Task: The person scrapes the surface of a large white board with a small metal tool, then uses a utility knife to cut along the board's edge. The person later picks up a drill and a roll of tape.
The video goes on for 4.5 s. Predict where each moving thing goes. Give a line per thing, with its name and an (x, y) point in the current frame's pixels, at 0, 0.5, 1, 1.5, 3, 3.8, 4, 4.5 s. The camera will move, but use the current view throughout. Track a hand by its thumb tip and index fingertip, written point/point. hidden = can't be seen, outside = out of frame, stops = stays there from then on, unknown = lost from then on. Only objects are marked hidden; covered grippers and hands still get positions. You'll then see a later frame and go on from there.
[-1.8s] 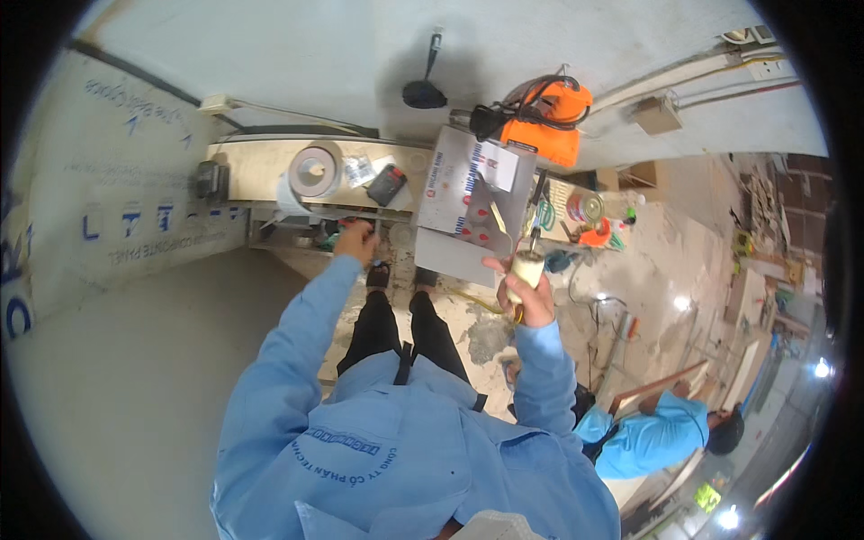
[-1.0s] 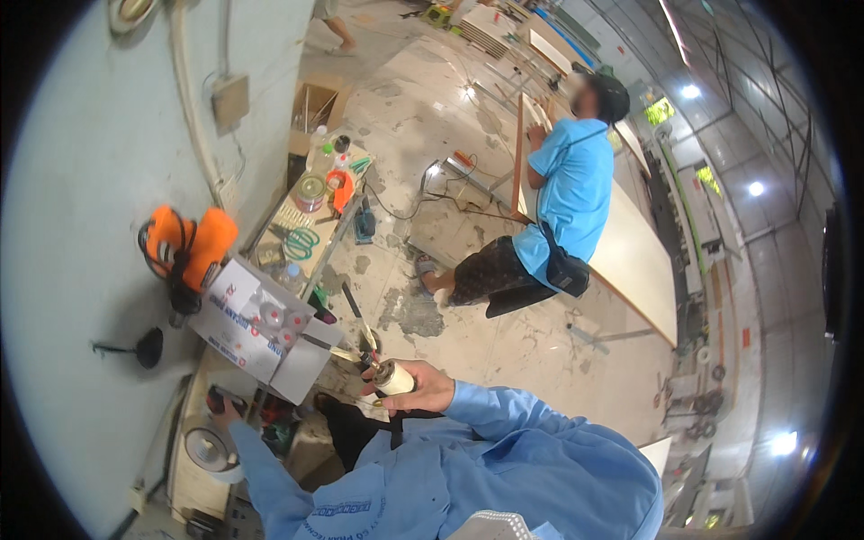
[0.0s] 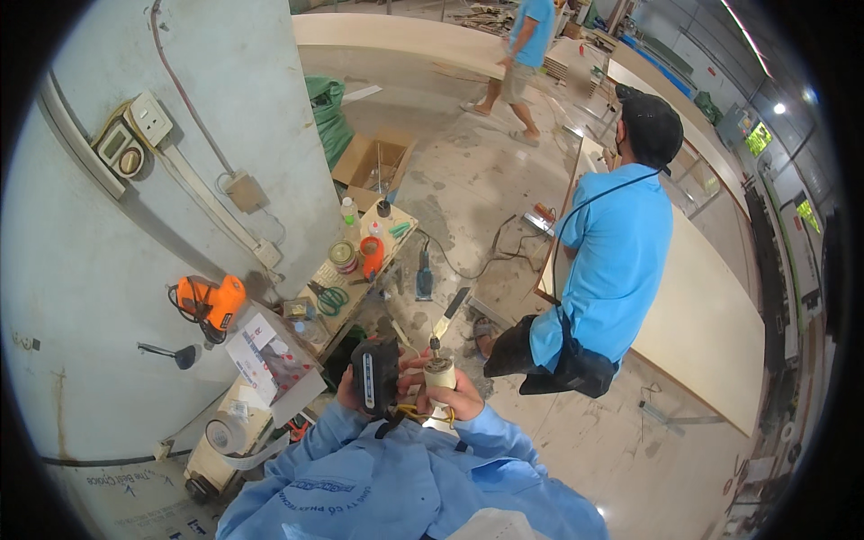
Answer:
black and red battery pack: (375, 375) (398, 284) (419, 200) (419, 154) (444, 74) (475, 47) (490, 39) (518, 36)
small cream cylindrical drill with yellow wires: (440, 377) (452, 295) (469, 186) (457, 146) (460, 86) (497, 62) (512, 55) (536, 44)
thin knife blade with black taped handle: (451, 312) (438, 237) (464, 186) hidden (460, 77) (507, 63) (521, 58) (530, 40)
left hand: (344, 362)/(400, 347) (373, 279)/(416, 271) (398, 202)/(431, 209) (397, 157)/(425, 160) (427, 80)/(443, 81) (465, 47)/(479, 56) (479, 38)/(493, 47) (511, 37)/(523, 43)
right hand: (431, 392)/(414, 362) (441, 305)/(431, 290) (458, 189)/(456, 183) (448, 151)/(443, 147) (450, 86)/(452, 85) (494, 61)/(492, 61) (511, 55)/(508, 54) (531, 42)/(531, 43)

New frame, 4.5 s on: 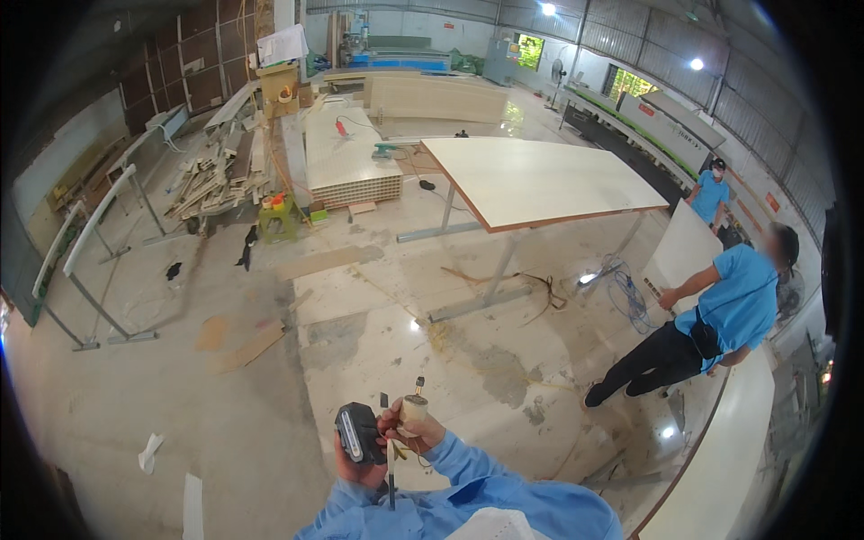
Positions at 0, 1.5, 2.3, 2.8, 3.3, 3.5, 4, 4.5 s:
black and red battery pack: (358, 433) (380, 178) (399, 138) (403, 128) (408, 131) (408, 133) stops
small cream cylindrical drill with yellow wires: (413, 410) (422, 174) (419, 146) (432, 137) (427, 139) stops
thin knife blade with black taped handle: (385, 405) hidden hidden (423, 132) stops
left hand: (332, 431)/(372, 420) (371, 169)/(386, 179) (394, 133)/(403, 139) (399, 122)/(410, 127) (402, 125)/(413, 130) (401, 125)/(413, 131) stops
right hand: (404, 426)/(396, 409) (410, 171)/(417, 175) (410, 146)/(416, 145) (422, 138)/(427, 138) (419, 140)/(425, 138) stops

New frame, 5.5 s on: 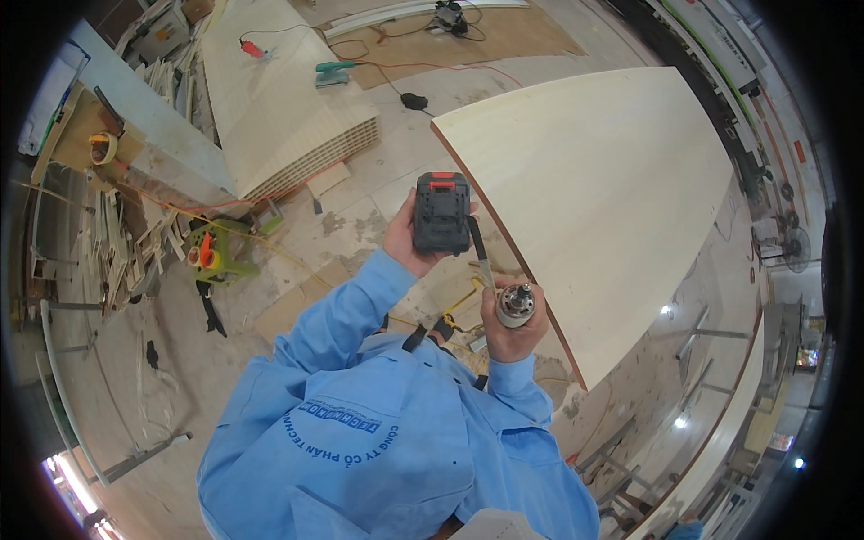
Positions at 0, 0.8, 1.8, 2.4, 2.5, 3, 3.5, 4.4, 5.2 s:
black and red battery pack: (441, 212) (444, 207) (432, 207) (435, 222) (423, 212) (402, 226) (380, 159) (413, 228) (429, 214)
small cream cylindrical drill with yellow wires: (514, 305) (531, 300) (507, 298) (485, 272) (491, 257) (531, 267) (493, 285) (505, 247) (479, 279)
thin knife blade with black taped handle: (481, 250) (498, 244) (469, 246) (462, 251) hidden hidden hidden (476, 213) (460, 239)
left hand: (410, 189)/(455, 184) (418, 190)/(448, 186) (392, 186)/(436, 177) (398, 198)/(439, 195) (384, 191)/(423, 184) (372, 194)/(424, 197) (332, 154)/(365, 127) (378, 208)/(411, 202) (391, 194)/(430, 188)
right hand: (488, 293)/(505, 282) (505, 286)/(519, 280) (479, 289)/(498, 279) (462, 266)/(480, 257) (466, 256)/(479, 249) (529, 251)/(520, 255) (477, 275)/(473, 271) (480, 242)/(490, 240) (457, 278)/(475, 263)

